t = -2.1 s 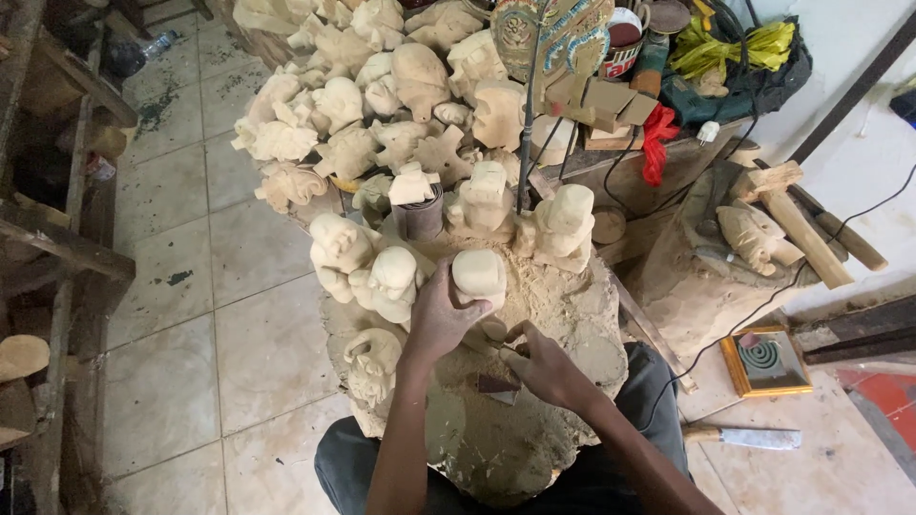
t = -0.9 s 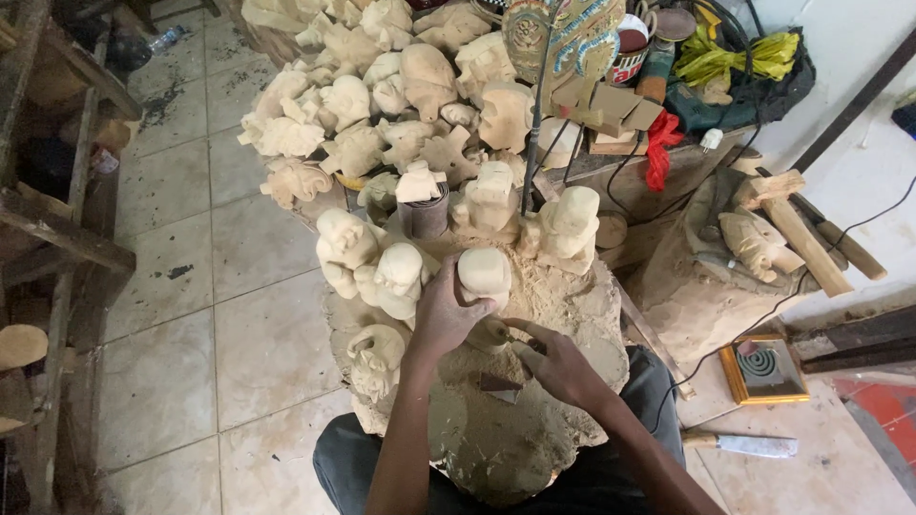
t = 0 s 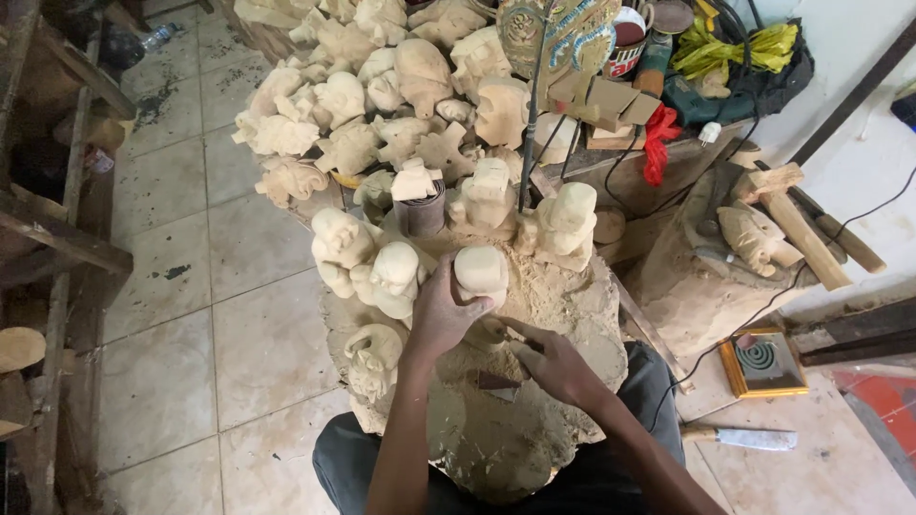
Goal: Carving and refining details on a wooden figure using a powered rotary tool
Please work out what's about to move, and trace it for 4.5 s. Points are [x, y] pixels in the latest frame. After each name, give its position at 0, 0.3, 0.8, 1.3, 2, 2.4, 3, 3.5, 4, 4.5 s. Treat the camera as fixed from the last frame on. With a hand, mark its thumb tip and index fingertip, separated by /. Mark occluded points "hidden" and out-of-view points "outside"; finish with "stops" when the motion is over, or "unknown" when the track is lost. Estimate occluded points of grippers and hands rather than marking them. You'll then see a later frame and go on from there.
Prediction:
corded rotary carving tool: [527, 342] [525, 343] [524, 339] [523, 336] [547, 348] [546, 340] [508, 311] [513, 315] [512, 309] [519, 320]
right hand: [516, 344]/[501, 320] [514, 346]/[502, 321] [508, 342]/[496, 319] [510, 340]/[500, 315] [542, 344]/[532, 329] [537, 339]/[529, 321] [477, 315]/[493, 269] [499, 311]/[512, 270] [483, 303]/[503, 260] [506, 322]/[517, 282]

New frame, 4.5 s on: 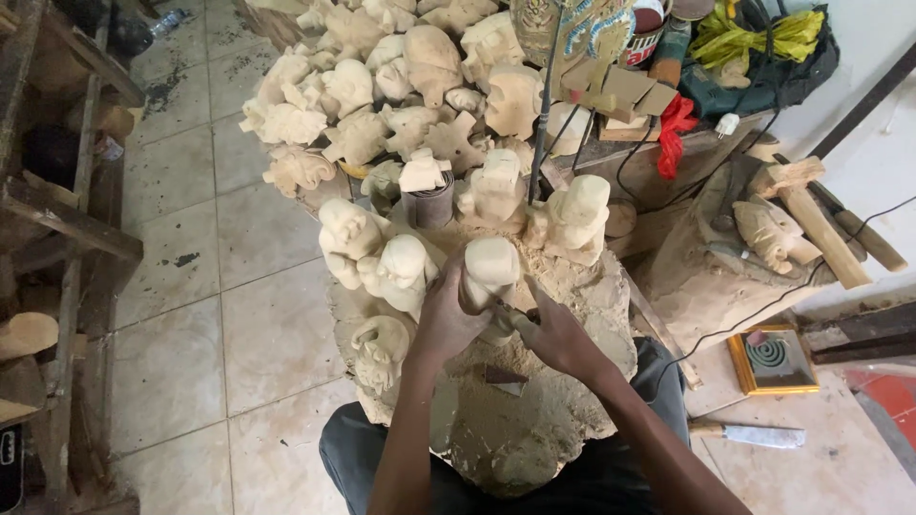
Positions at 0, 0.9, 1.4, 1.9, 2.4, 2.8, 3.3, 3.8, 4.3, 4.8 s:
left hand: [497, 311]/[472, 245] [495, 311]/[476, 245] [498, 312]/[478, 252] [499, 310]/[483, 247] [503, 309]/[485, 252] [503, 312]/[486, 254] [500, 311]/[488, 250] [506, 307]/[489, 249] [506, 308]/[488, 252] [506, 311]/[488, 258]

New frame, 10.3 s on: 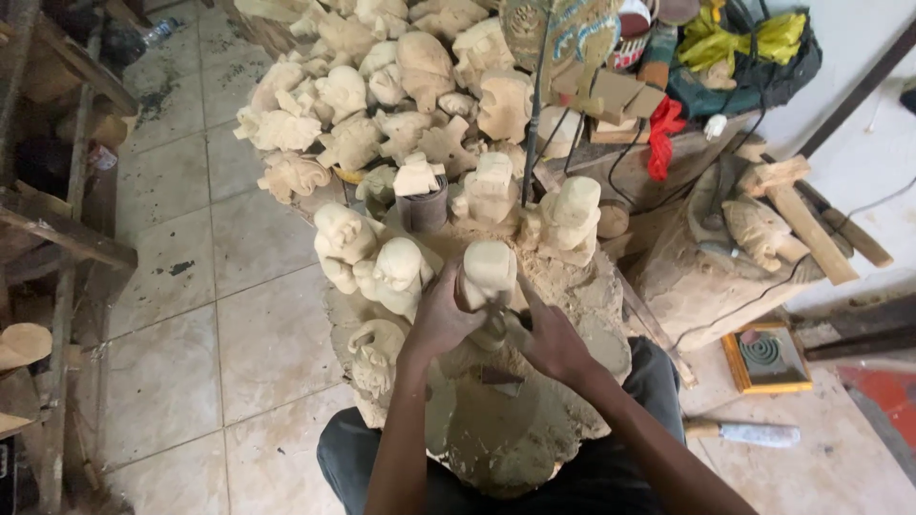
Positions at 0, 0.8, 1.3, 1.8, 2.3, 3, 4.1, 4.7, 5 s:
corded rotary carving tool: [522, 319] [534, 307] [530, 305] [527, 309] [525, 307] [525, 306] [527, 310] [552, 315] [554, 320]
left hand: [496, 308]/[480, 254] [507, 306]/[479, 257] [505, 307]/[472, 255] [504, 308]/[471, 251] [498, 310]/[469, 257] [504, 305]/[470, 257] [502, 309]/[471, 254] [514, 307]/[464, 267] [508, 327]/[471, 265]
right hand: [503, 319]/[517, 276] [525, 309]/[523, 309] [523, 307]/[520, 308] [523, 311]/[523, 311] [523, 309]/[521, 308] [520, 312]/[519, 308] [523, 316]/[522, 316] [539, 322]/[542, 313] [541, 330]/[541, 319]

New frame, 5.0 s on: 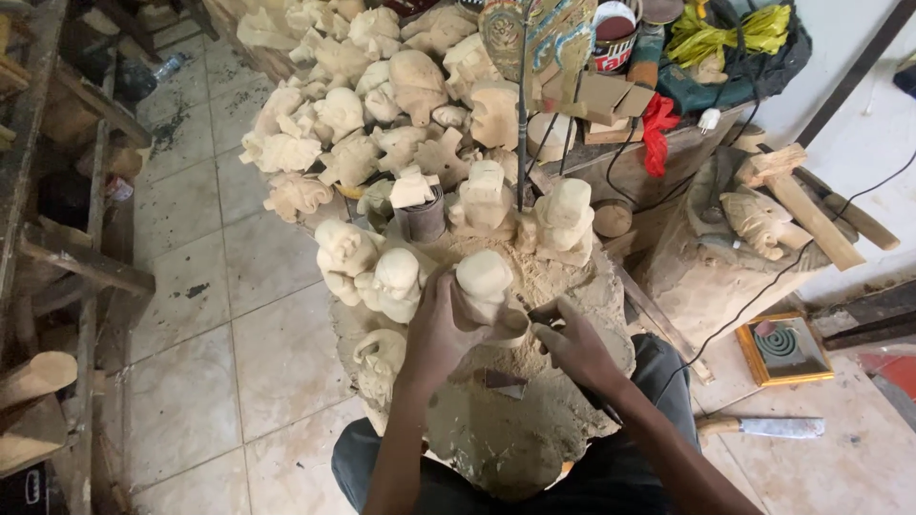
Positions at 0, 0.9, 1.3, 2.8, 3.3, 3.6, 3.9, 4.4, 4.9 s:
left hand: [500, 328]/[461, 270] [520, 317]/[464, 303] [525, 322]/[475, 273] [522, 321]/[474, 280] [521, 325]/[473, 277] stops
right hand: [535, 330]/[535, 320] [544, 317]/[537, 326] [540, 307]/[529, 316] [523, 325]/[514, 333] [529, 315]/[518, 327] [534, 308]/[527, 325] [541, 300]/[534, 319] [535, 311]/[525, 318] [532, 308]/[523, 321]

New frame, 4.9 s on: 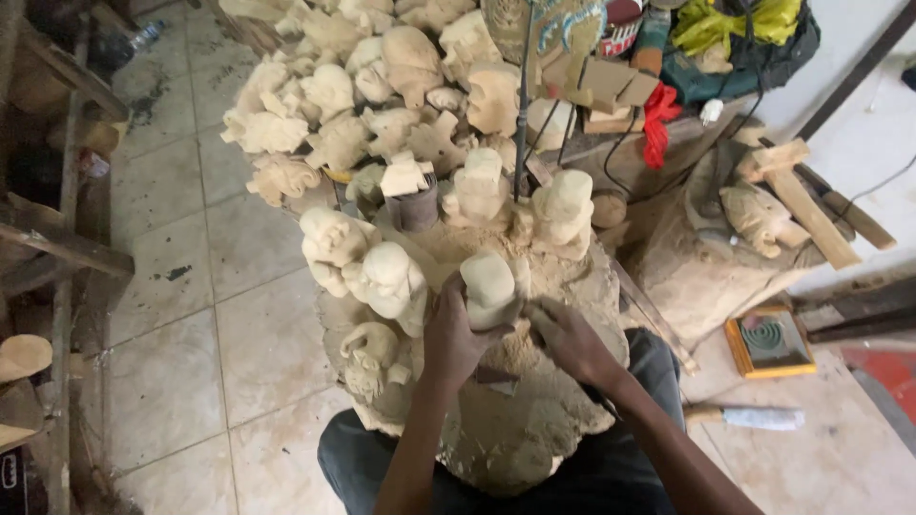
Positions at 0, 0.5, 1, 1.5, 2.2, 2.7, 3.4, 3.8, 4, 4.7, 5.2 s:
corded rotary carving tool: [532, 308] [535, 306] [522, 324] [516, 325] [538, 324] [513, 324] [500, 340] [493, 341] stops
left hand: [517, 327]/[466, 272] [518, 327]/[469, 274] [516, 325]/[467, 280] [510, 330]/[466, 274] [511, 322]/[459, 288] [493, 338]/[452, 274] [488, 341]/[448, 273] [483, 339]/[449, 274] [484, 344]/[450, 274] [485, 343]/[451, 272] [464, 326]/[449, 273]
right hand: [530, 308]/[520, 320] [535, 305]/[522, 318] [514, 328]/[503, 335] [514, 332]/[503, 338] [540, 322]/[527, 334] [501, 333]/[503, 332] [494, 350]/[498, 350] [490, 354]/[494, 333] [489, 352]/[494, 337] [484, 354]/[493, 348] [481, 354]/[490, 350]

